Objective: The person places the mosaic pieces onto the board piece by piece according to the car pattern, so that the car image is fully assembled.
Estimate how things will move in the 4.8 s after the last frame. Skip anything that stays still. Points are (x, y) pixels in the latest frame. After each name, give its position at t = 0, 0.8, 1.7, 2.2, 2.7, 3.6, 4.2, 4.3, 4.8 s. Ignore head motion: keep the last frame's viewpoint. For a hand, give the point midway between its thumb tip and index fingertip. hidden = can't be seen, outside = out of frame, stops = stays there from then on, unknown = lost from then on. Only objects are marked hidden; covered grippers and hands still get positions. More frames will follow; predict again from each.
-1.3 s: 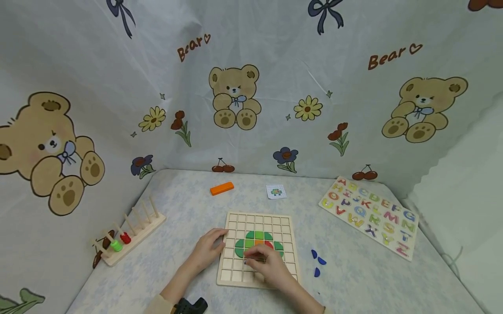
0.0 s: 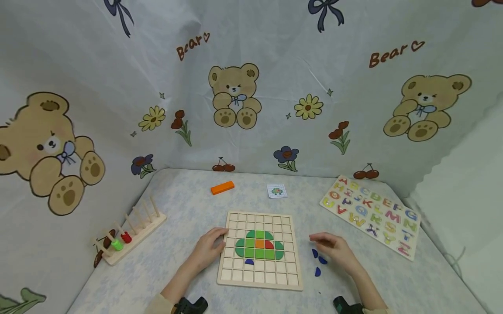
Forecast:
blue semicircle mosaic piece: (315, 253) (313, 255) (307, 253) (305, 251) (314, 239) (270, 243) (249, 255) (248, 257) (248, 263)
right hand: (316, 242) (315, 250) (310, 252) (307, 252) (315, 241) (270, 245) (249, 257) (248, 258) (246, 265)

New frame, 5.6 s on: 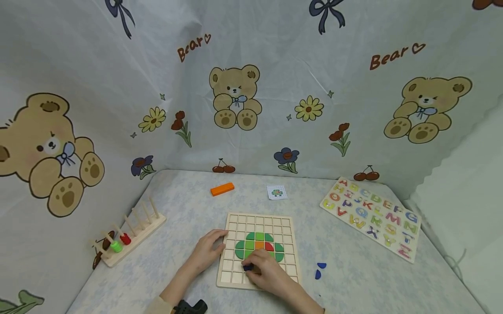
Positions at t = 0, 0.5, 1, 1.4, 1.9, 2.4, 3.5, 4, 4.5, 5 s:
right hand: (246, 271) (246, 270) (245, 263) (271, 251) (323, 245) (326, 261) (325, 258) (323, 263) (329, 263) (323, 263)

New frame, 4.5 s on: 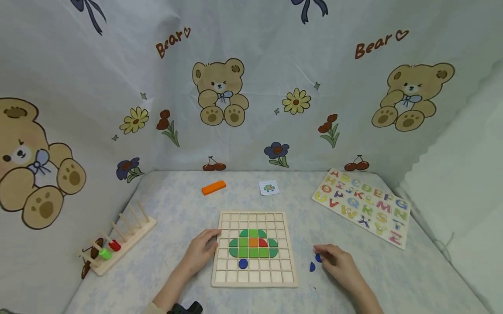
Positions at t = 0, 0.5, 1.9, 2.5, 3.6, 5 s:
blue semicircle mosaic piece: (318, 258) (314, 258) (293, 238) (269, 247) (263, 262) (264, 263)
right hand: (322, 256) (317, 256) (296, 239) (272, 249) (262, 264) (276, 253)

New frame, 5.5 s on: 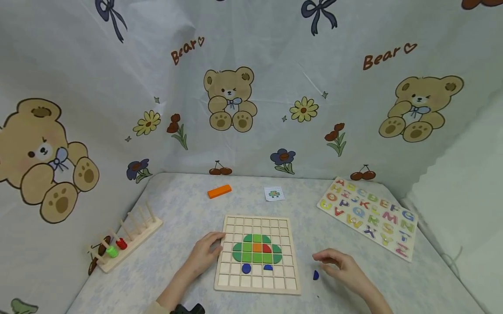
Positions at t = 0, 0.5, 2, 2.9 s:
blue semicircle mosaic piece: (316, 275) (316, 276) (277, 257) (266, 273)
right hand: (320, 263) (316, 276) (279, 258) (265, 277)

